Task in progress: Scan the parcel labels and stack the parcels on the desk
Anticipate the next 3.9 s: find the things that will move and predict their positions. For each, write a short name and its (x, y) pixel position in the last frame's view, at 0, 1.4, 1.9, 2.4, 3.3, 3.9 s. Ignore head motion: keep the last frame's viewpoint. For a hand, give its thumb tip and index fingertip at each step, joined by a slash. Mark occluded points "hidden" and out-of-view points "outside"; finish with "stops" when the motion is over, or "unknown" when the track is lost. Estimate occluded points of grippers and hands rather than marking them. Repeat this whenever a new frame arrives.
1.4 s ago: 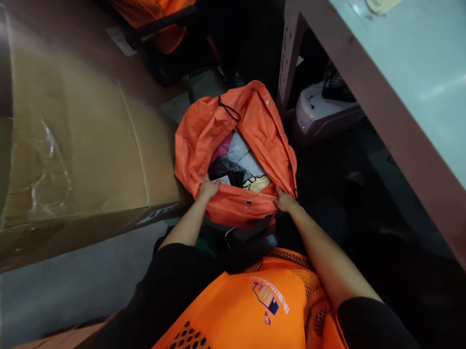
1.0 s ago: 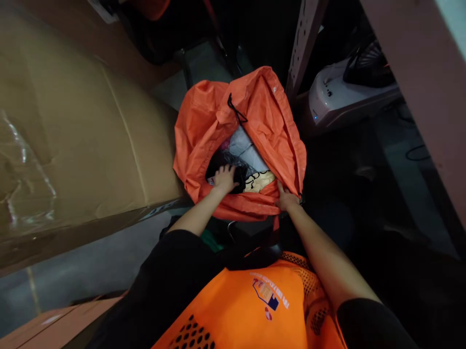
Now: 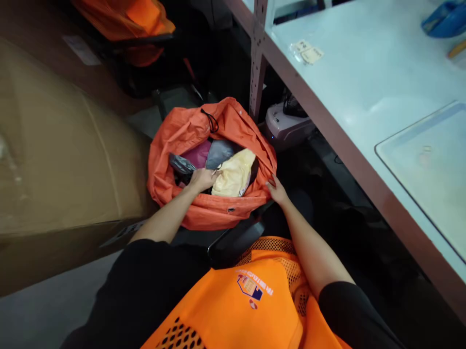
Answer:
orange drawstring sack: (211, 163) (191, 162) (190, 165) (198, 172) (209, 160) (209, 160)
plump yellow parcel: (234, 174) (425, 32) outside outside hidden hidden
small black parcel: (183, 168) (352, 70) (407, 65) (441, 32) stops
large grey-white poly mailer: (220, 153) (220, 153) (220, 153) (220, 153) (227, 176) (231, 174)
flat yellow envelope: hidden hidden (214, 184) (214, 184) (207, 177) (207, 181)
left hand: (221, 172)/(213, 178) (375, 27)/(360, 23) outside (437, 86)/(463, 58) (221, 181)/(217, 179) (231, 171)/(221, 169)
right hand: (266, 183)/(272, 176) (275, 185)/(273, 181) (286, 187)/(280, 184) (288, 189)/(284, 187) (274, 182)/(274, 181) (262, 180)/(264, 181)

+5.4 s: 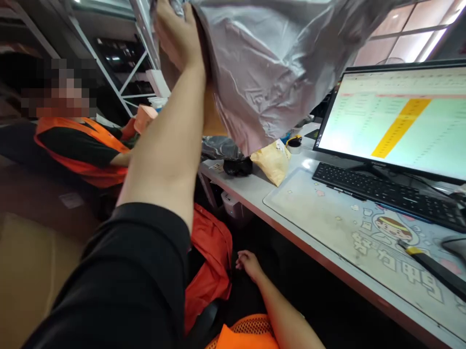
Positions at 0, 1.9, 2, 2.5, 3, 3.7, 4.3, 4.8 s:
plump yellow parcel: (272, 161) (272, 161) (272, 161) (283, 164) (280, 159) stops
large grey-white poly mailer: (280, 63) (277, 178) (320, 201) (351, 251) (345, 251) (366, 249) (326, 222) (322, 216)
flat yellow envelope: (212, 111) (232, 130) stops
yellow and black utility knife: (433, 267) (433, 267) (433, 267) (433, 267) (433, 267) (433, 267) (433, 267) outside
left hand: (183, 6)/outside (259, 203)/(259, 186) (285, 230)/(286, 210) (294, 184)/(299, 166) (270, 178)/(273, 170) (302, 213)/(302, 207) (293, 183)/(290, 179) (367, 265)/(367, 237)
right hand: (235, 252)/(237, 255) (372, 264)/(379, 223) (349, 244)/(370, 212) (405, 256)/(410, 253) (403, 254)/(405, 250) (441, 268)/(427, 257) (385, 217)/(383, 223) (448, 293)/(465, 287)

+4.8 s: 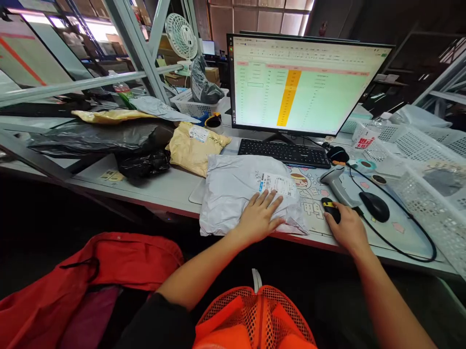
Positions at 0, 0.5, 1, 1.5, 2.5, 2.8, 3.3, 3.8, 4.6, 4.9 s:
large grey-white poly mailer: (248, 194) (248, 194) (248, 194) (248, 194) (248, 194) (248, 194) (248, 194) (249, 161) (252, 191) (251, 194)
yellow and black utility knife: (333, 211) (329, 208) (329, 208) (329, 208) (329, 208) (329, 208) (329, 208) (333, 202) (323, 183) (322, 199)
grey barcode scanner: (338, 185) (335, 179) (334, 179) (332, 174) hidden hidden hidden (351, 192) stops
left hand: (285, 219)/(282, 197) (296, 212)/(288, 188) (291, 199)/(285, 180) (315, 222)/(302, 201) (256, 230)/(260, 197) (255, 230)/(260, 197) (245, 221)/(257, 198) (194, 157)/(200, 170) (236, 179)/(238, 180) (236, 177)/(238, 178)
right hand: (326, 211)/(332, 202) (333, 185)/(344, 182) (329, 187)/(335, 185) (328, 183)/(338, 187) (318, 163)/(320, 157) (307, 165)/(309, 161) (300, 165)/(303, 160) (326, 201)/(327, 189) (326, 169)/(332, 171) (328, 191)/(335, 192)

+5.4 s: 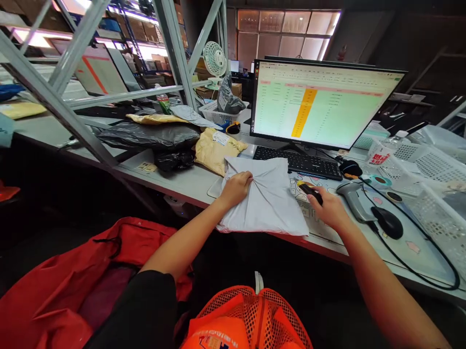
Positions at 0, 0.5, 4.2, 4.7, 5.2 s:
large grey-white poly mailer: (262, 197) (252, 196) hidden hidden hidden
yellow and black utility knife: (312, 192) (323, 192) (326, 203) stops
cream garments in frosted bags: hidden hidden (243, 169) (263, 194) (259, 199)
left hand: (251, 179)/(253, 179) (245, 185)/(248, 186) (248, 166)/(247, 162) (265, 178)/(262, 176) (266, 177)/(258, 171)
right hand: (307, 196)/(307, 190) (317, 194)/(323, 192) unknown

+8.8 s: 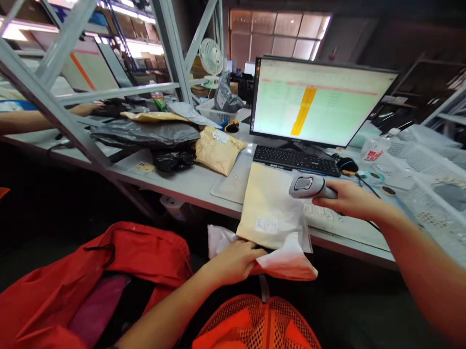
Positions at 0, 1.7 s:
grey barcode scanner: (313, 187) (388, 192)
cream garments in frosted bags: (271, 218) (276, 245)
left hand: (258, 262)/(269, 258) (272, 250)/(281, 240)
right hand: (315, 195)/(318, 191) (286, 275)/(276, 217)

